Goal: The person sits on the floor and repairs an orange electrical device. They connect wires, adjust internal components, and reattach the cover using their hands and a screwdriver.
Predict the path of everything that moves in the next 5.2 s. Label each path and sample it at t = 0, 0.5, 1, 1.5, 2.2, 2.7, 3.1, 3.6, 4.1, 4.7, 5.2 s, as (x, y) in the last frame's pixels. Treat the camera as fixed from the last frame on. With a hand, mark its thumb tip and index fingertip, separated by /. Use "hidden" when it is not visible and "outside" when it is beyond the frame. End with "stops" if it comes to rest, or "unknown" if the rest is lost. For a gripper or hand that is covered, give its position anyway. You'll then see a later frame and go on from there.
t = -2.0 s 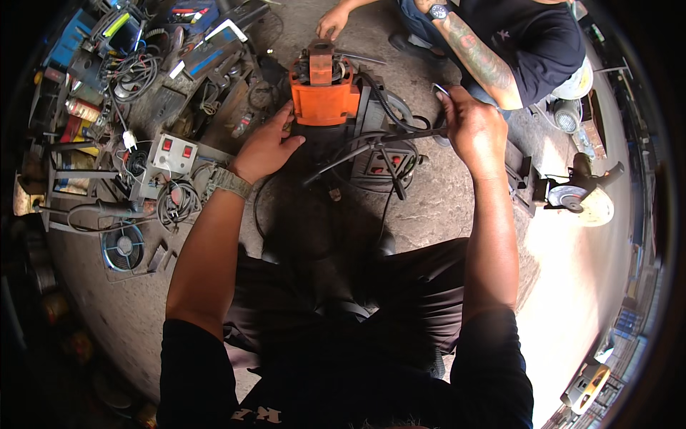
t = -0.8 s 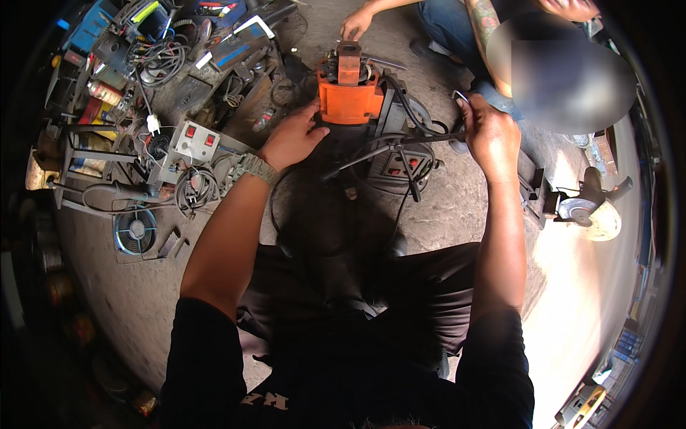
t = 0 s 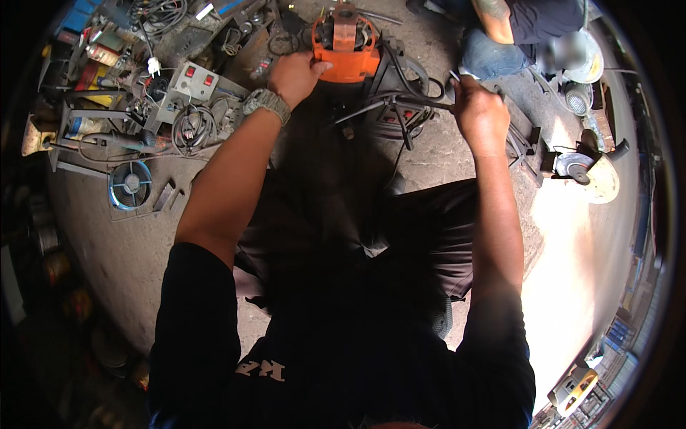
thin metal hex key: (454, 76) (446, 103) (454, 48) (417, 28) (377, 10) (375, 11) (368, 8) (364, 9) (369, 17) (374, 26) (375, 20)
left hand: (331, 65)/(313, 61) (327, 82)/(316, 71) (316, 46)/(317, 39) (316, 56)/(316, 49) (314, 51)/(314, 46) (315, 52)/(314, 47) (316, 52)/(315, 47) (360, 22)/(365, 9) (367, 36)/(368, 25) (373, 37)/(376, 34) (368, 31)/(372, 29)
right hand: (453, 83)/(461, 87) (446, 114)/(451, 115) (430, 54)/(432, 62) (400, 37)/(400, 41) (371, 21)/(370, 22) (370, 27)/(372, 19) (372, 29)/(372, 17) (372, 33)/(371, 20) (370, 29)/(368, 24) (377, 55)/(370, 44) (369, 50)/(369, 42)

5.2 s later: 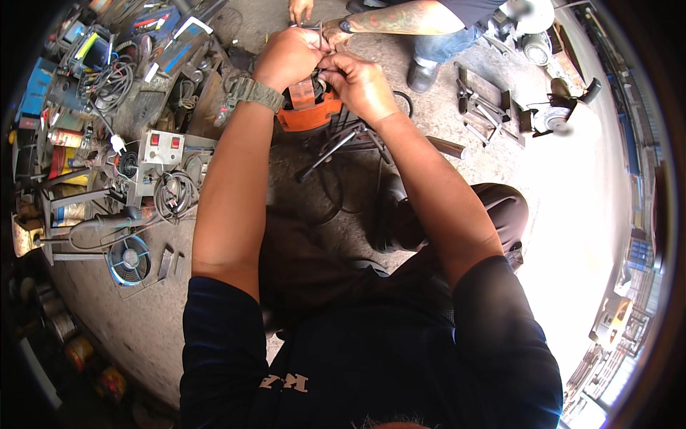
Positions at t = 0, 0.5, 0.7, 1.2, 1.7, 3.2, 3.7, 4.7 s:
thin metal hex key: (322, 39) (320, 38) (320, 38) (319, 38) (317, 37) (323, 37) (323, 36) (308, 42)
right hand: (324, 74)/(322, 66) (323, 71)/(325, 66) (325, 72)/(327, 66) (328, 78)/(331, 69) (327, 76)/(329, 71) (341, 65)/(330, 64) (336, 69)/(326, 66) (327, 76)/(323, 68)

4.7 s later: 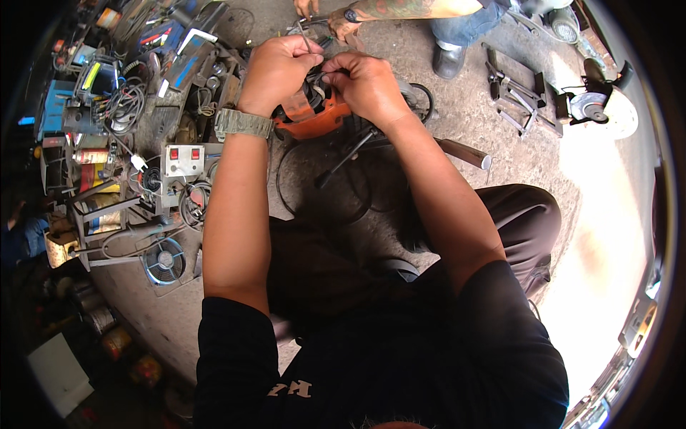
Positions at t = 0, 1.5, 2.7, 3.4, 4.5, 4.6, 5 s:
thin metal hex key: (305, 42) (305, 42) (294, 48) (295, 51) (317, 58) (319, 59) (312, 53)
left hand: (316, 56)/(315, 52) (317, 57)/(318, 51) (313, 62)/(314, 61) (308, 61)/(308, 64) (314, 64)/(315, 63) (315, 65)/(316, 60) (311, 69)/(310, 64)
right hand: (331, 76)/(326, 69) (326, 82)/(321, 75) (328, 100)/(321, 88) (330, 97)/(319, 85) (329, 71)/(321, 57) (328, 70)/(318, 54) (315, 58)/(312, 45)

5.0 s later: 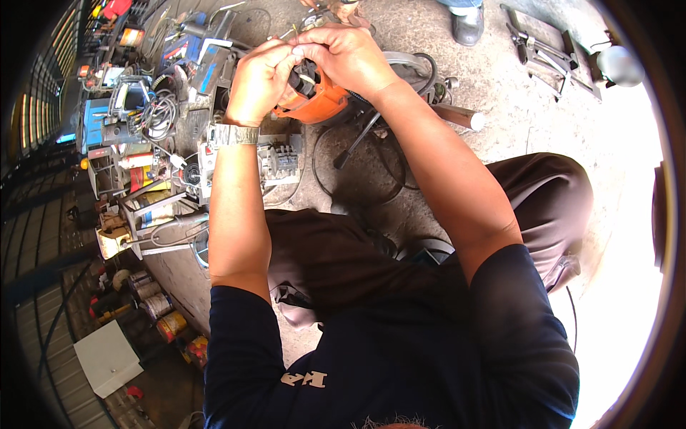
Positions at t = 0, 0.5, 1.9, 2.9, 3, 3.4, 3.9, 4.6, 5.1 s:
thin metal hex key: (296, 45) (297, 47) (303, 55) (365, 80) (374, 78) (340, 82) (332, 72) (343, 69) (333, 73)
left hand: (299, 60)/(299, 55) (290, 62)/(297, 57) (270, 56)/(285, 45) (260, 98)/(259, 84) (261, 94)/(261, 82) (261, 91)/(263, 78) (263, 98)/(265, 85) (275, 91)/(273, 79) (277, 92)/(277, 78)
right hand: (297, 50)/(293, 39) (292, 30)/(300, 30) (310, 79)/(313, 60) (371, 85)/(366, 75) (375, 80)/(371, 69) (342, 88)/(334, 71) (327, 76)/(326, 64) (326, 72)/(329, 69) (329, 77)/(331, 70)

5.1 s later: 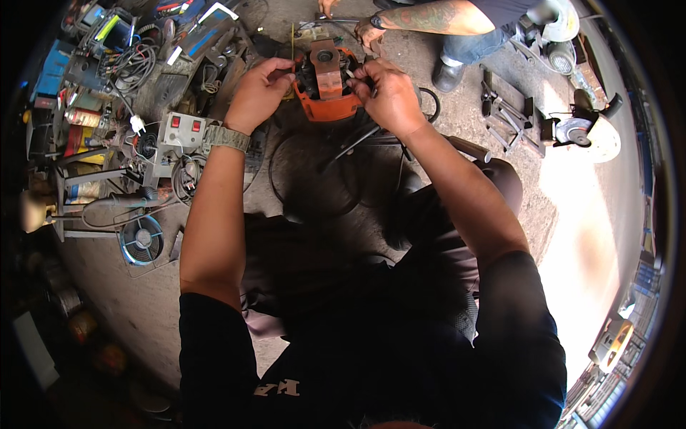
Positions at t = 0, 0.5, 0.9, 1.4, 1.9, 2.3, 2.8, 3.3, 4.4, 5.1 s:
orange magnetic drill press: (328, 94) (328, 94) (328, 94) (328, 94) (328, 94) (328, 94) (334, 96) (353, 118) (360, 143) (358, 141)
thin metal hex key: (361, 82) (359, 77) (371, 71) (369, 72) (374, 66) hidden hidden hidden (361, 127) (373, 92)
left hand: (291, 79)/(294, 66) (282, 82)/(282, 71) (265, 87)/(264, 76) (278, 95)/(276, 83) (296, 82)/(299, 68) (297, 78)/(298, 65) (296, 72)/(301, 54) (322, 109)/(317, 89) (340, 128)/(338, 117) (345, 127)/(337, 115)
right hand: (356, 83)/(361, 77) (353, 78)/(356, 73) (356, 70)/(357, 66) (354, 73)/(359, 67) (355, 67)/(357, 66) (444, 116)/(449, 104) (457, 122)/(463, 125) (489, 85)/(490, 87) (398, 121)/(381, 121) (361, 101)/(362, 102)

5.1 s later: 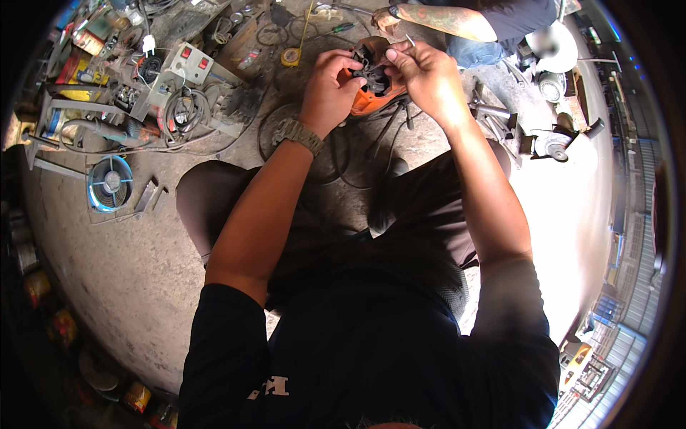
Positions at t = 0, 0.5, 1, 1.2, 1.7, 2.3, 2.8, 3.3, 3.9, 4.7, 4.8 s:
thin metal hex key: (402, 48) (394, 58) (387, 59) (384, 59) (386, 61) (388, 60) (389, 60) (394, 58) (398, 59) (398, 52) (399, 52)
right hand: (390, 53)/(389, 55) (385, 54)/(386, 58) (383, 56)/(383, 59) (381, 57)/(381, 59) (381, 58)/(382, 60) (383, 58)/(383, 61) (383, 58)/(384, 61) (384, 57)/(383, 58) (389, 56)/(386, 59) (412, 42)/(399, 47) (411, 41)/(398, 49)

